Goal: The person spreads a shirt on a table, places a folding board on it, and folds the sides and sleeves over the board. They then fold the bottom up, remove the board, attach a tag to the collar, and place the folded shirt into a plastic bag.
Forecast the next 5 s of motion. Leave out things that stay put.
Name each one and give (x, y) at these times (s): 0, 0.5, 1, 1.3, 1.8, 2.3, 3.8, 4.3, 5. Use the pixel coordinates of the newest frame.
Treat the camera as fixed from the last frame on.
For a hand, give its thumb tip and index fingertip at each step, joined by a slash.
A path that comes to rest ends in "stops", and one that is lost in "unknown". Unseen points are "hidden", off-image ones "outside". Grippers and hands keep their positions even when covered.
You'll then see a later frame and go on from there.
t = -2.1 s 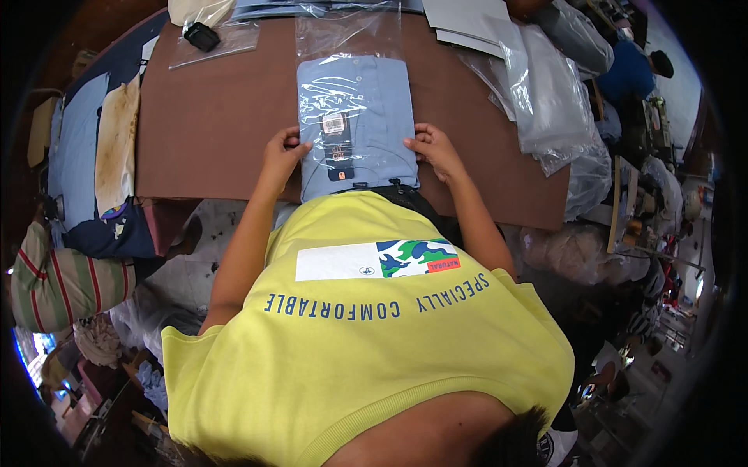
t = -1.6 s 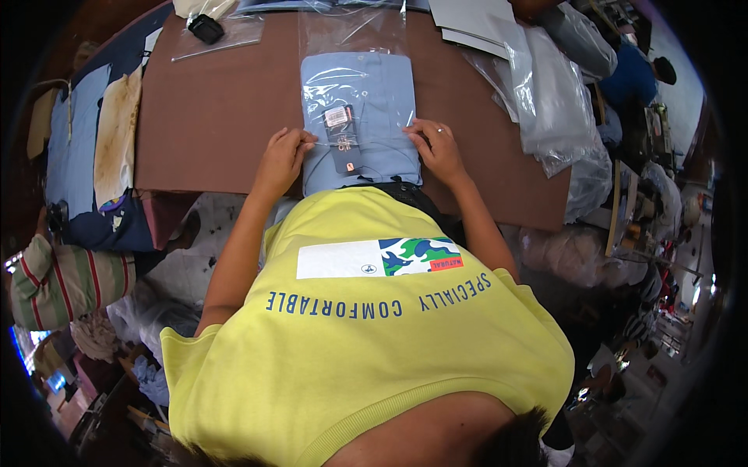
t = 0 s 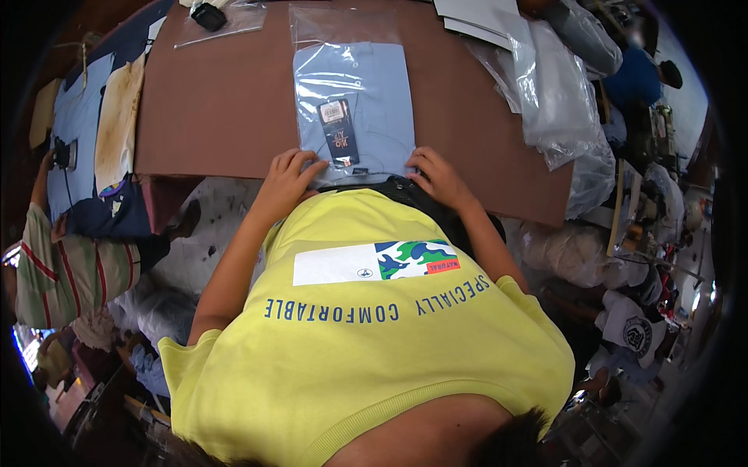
folded light blue shirt with tag: (354, 111) (353, 113) (354, 115) (355, 115) (355, 84) (358, 77) (365, 77) (363, 83) (356, 86)
clear plastic bag: (352, 93) (352, 99) (354, 99) (356, 99) (356, 78) (359, 72) (365, 83) (363, 89) (355, 98)
left hand: (315, 185)/(321, 169) (314, 175)/(318, 167) (323, 178)/(323, 168) (318, 175)/(322, 164) (318, 141)/(321, 136) (320, 135)/(325, 128) (337, 161)/(340, 157) (338, 177)/(343, 171) (320, 196)/(321, 188)
right hand: (413, 176)/(413, 165) (415, 166)/(409, 154) (409, 166)/(404, 157) (397, 177)/(395, 168) (398, 141)/(392, 136) (401, 134)/(397, 134) (353, 140)/(353, 114) (355, 142)/(352, 125) (398, 200)/(393, 182)

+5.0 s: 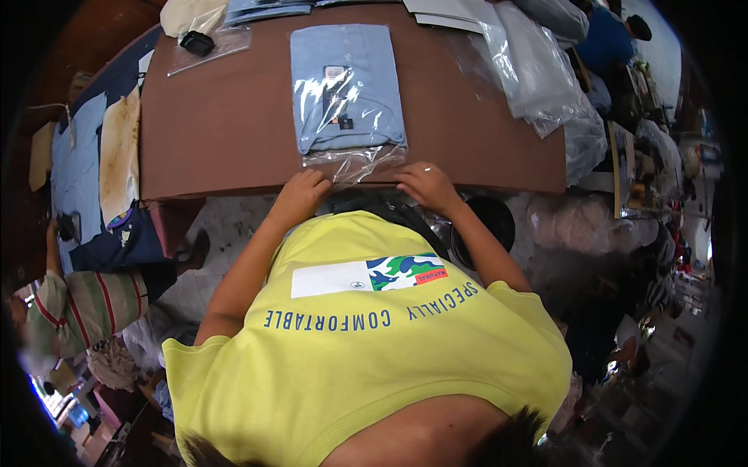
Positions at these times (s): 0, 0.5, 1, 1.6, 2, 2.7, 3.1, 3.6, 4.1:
folded light blue shirt with tag: (346, 86) (348, 89) (350, 90) (348, 89) (346, 89) (367, 76) stops
clear plastic bag: (347, 98) (349, 99) (350, 100) (349, 98) (348, 100) (367, 87) stops
left hand: (327, 195)/(327, 187) (375, 131)/(379, 106) (378, 132)/(381, 107) (377, 137)/(381, 107) (312, 152)/(309, 131) (321, 135)/(320, 133) (330, 164)/(321, 149) (325, 174)/(314, 158) (322, 178)/(312, 161)
right hand: (403, 190)/(395, 173) (409, 166)/(407, 158) (407, 168)/(416, 154) (438, 160)/(437, 161) (382, 125)/(390, 118) (330, 118)/(338, 96) (338, 76)/(351, 50) (351, 143)/(331, 114) (344, 124)/(322, 106)

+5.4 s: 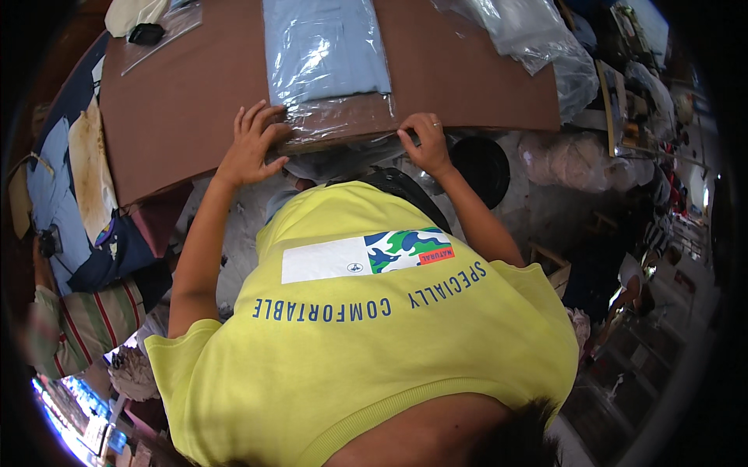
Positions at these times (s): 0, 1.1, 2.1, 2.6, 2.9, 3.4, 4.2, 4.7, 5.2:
folded light blue shirt with tag: (325, 42) hidden (325, 51) (325, 51) (324, 48) (322, 44) (323, 40) (327, 90) (326, 56)
clear plastic bag: (327, 56) (325, 61) (326, 62) (325, 51) (324, 48) (322, 44) (322, 39) (327, 90) (326, 55)
right hand: (402, 136)/(404, 129) (394, 132)/(397, 128) (393, 133)/(378, 121) (393, 82)/(391, 78) (387, 60)/(386, 61) (379, 50)/(385, 56) (377, 47)/(374, 39) (400, 129)/(375, 102) (387, 58)/(391, 55)

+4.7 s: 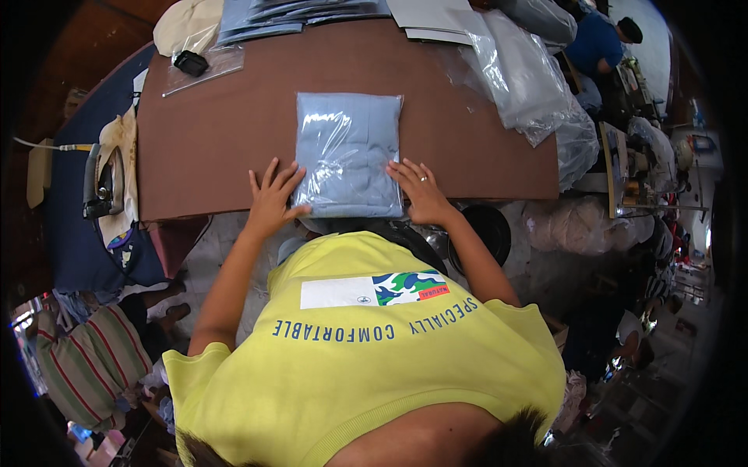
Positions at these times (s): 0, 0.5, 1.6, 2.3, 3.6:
folded light blue shirt with tag: (348, 154) (351, 124) (359, 136) (359, 131) outside
clear plastic bag: (348, 154) (351, 124) (359, 133) (359, 129) outside
left hand: (305, 203)/(302, 171) (298, 151)/(295, 140) (365, 126)/(361, 102) (357, 124)/(349, 96) (241, 182)/(237, 170)
right hand: (409, 197)/(389, 170) (403, 132)/(407, 128) (367, 127)/(369, 100) (373, 120)/(383, 94) outside

